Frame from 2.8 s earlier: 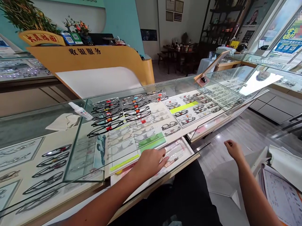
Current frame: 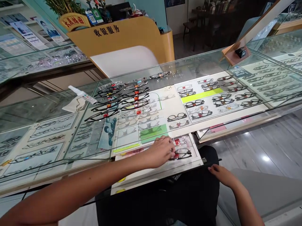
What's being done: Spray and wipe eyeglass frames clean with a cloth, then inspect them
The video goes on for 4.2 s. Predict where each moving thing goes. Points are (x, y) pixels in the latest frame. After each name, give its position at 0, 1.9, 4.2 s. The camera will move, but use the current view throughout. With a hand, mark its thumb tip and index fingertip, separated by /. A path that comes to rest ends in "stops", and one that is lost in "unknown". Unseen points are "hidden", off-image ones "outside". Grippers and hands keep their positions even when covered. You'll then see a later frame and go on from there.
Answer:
black eyeglasses with red tag: (179, 154) (174, 108) (173, 109)
glass display case door: (158, 179) (165, 168) (162, 173)
left hand: (173, 151)/(172, 154) (172, 103)/(172, 103) unknown

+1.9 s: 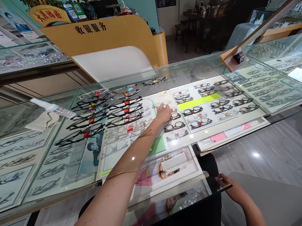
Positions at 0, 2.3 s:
glass display case door: (168, 201) (159, 190)

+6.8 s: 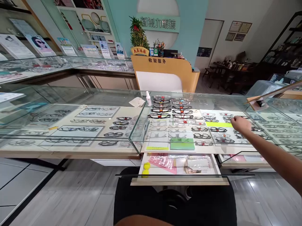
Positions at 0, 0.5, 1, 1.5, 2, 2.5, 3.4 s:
clear eyeglasses with red tag: (184, 122) (184, 122) (184, 122) (183, 119) (183, 123) (187, 155) hidden
right hand: (232, 119)/(233, 122) (231, 116)/(234, 119) (226, 112)/(227, 114) (221, 113)/(225, 113) (216, 114)/(223, 114) (214, 113)/(221, 113) (214, 113)/(221, 112)

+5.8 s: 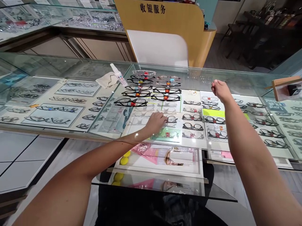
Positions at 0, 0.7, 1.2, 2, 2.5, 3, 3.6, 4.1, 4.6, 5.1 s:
black eyeglasses with orange-red tag: (166, 98) (166, 98) (166, 98) (175, 176) (174, 149) (174, 116) stops
black eyeglasses with red tag: (167, 91) (167, 91) (167, 91) (167, 91) (167, 91) (167, 91) (167, 91) (167, 91) (167, 91) (167, 106)
left hand: (165, 120)/(165, 121) (169, 135)/(169, 134) (165, 102)/(165, 103) (173, 170)/(168, 169) (172, 146)/(171, 147) (173, 116)/(173, 116) (172, 115)/(171, 116) (181, 170)/(177, 171) (177, 113)/(171, 111) unknown
right hand: (212, 76)/(216, 85) (223, 87)/(231, 87) (225, 95)/(232, 95) (224, 97)/(230, 94) (223, 97)/(229, 94) stops

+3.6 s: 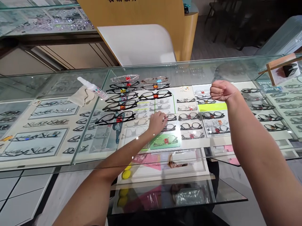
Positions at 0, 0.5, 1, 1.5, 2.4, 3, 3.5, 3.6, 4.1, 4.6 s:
black eyeglasses with red tag: (155, 95) (155, 95) (155, 95) (159, 114) (165, 145) (163, 111) (165, 111) stops
left hand: (167, 119)/(167, 120) (186, 182)/(183, 184) (170, 123)/(163, 122) unknown

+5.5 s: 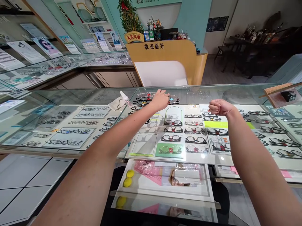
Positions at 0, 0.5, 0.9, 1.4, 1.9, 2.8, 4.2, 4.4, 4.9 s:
clear eyeglasses with red tag: (170, 150) (170, 150) (170, 150) (174, 140) (170, 140) stops
bunch of two eyeglasses with blue and orange tags: (170, 100) (176, 145) (181, 174) (174, 134) (173, 122) (173, 113) stops
left hand: (168, 101)/(169, 103) (168, 146)/(177, 144) (176, 182)/(176, 186) (171, 136)/(175, 135) (168, 124)/(172, 122) (171, 113)/(174, 113) stops

